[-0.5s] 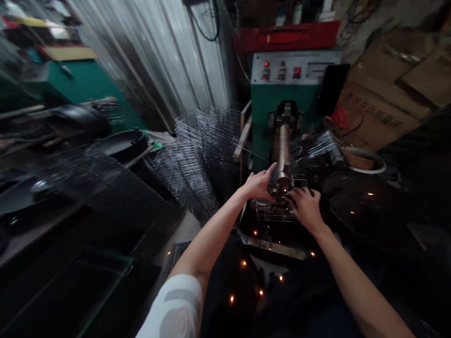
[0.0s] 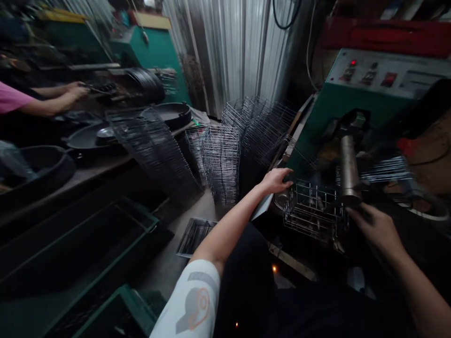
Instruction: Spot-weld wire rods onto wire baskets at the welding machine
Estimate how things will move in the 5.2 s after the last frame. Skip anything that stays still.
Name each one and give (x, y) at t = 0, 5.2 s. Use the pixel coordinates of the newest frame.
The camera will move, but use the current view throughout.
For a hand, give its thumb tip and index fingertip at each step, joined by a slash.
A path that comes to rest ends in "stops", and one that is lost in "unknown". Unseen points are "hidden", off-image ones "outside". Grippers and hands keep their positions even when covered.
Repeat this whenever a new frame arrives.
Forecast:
left hand: (293, 183)/(294, 172) (298, 161)/(300, 153)
right hand: (350, 209)/(348, 206) (338, 271)/(333, 269)

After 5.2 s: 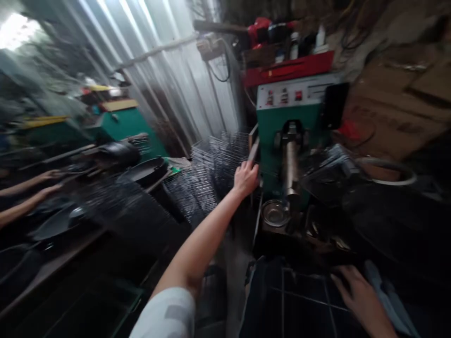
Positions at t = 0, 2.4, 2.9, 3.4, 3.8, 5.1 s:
wire basket: (303, 305) hidden (281, 328) outside outside outside

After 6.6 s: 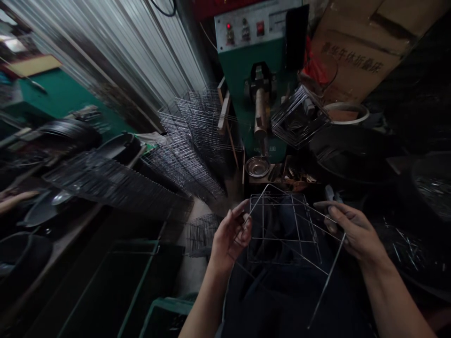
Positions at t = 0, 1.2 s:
rectangular wire frame: (289, 249) (287, 227)
left hand: (238, 214)/(248, 205) (253, 220)/(253, 203)
right hand: (329, 209)/(315, 208) (310, 215)/(309, 200)

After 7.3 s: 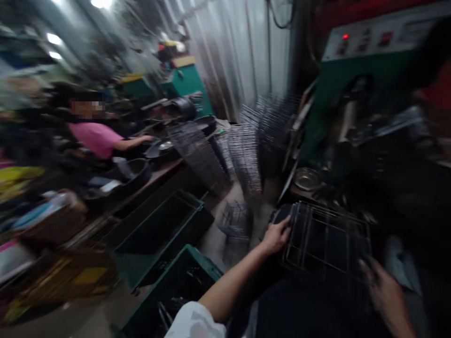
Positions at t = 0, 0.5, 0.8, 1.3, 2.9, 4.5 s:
wire basket: (328, 246) (326, 253) (323, 251) (315, 252) (341, 241) (343, 237)
left hand: (291, 231)/(291, 217) (288, 235)/(291, 218) (278, 255)/(291, 219) (297, 210)/(299, 187) (326, 242)/(343, 213) (336, 243)/(345, 210)
right hand: (365, 267)/(359, 261) (374, 281)/(362, 261) (366, 310)/(368, 275) (363, 304)/(361, 271) outside outside

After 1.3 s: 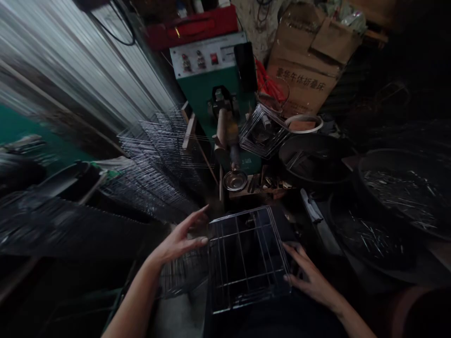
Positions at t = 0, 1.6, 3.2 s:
wire basket: (247, 258) (257, 234) (257, 229)
left hand: (208, 236)/(207, 207) (249, 243)/(248, 209) (256, 238)/(251, 205)
right hand: (288, 276)/(282, 244) (357, 242)/(360, 238) (350, 233)/(349, 229)

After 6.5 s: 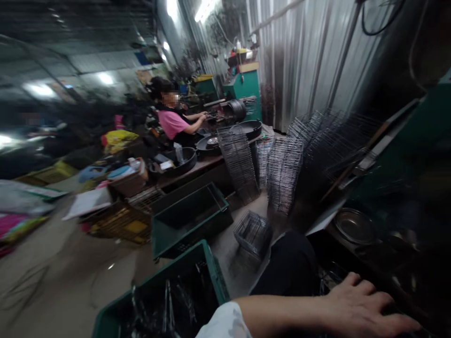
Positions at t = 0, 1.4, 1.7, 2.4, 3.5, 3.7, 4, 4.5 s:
wire basket: (345, 286) (383, 330) (377, 321) (381, 279) (384, 259) (385, 257) (378, 251) (382, 255)
bunch of short wire rods: hidden hidden hidden outside (435, 315) (437, 309) (433, 300) (434, 300)
left hand: outside/(420, 319) outside/(409, 311) outside/(393, 301) (374, 295)/(391, 266) (366, 266)/(386, 237) (366, 259)/(387, 229) (363, 255)/(380, 235) (366, 257)/(380, 236)

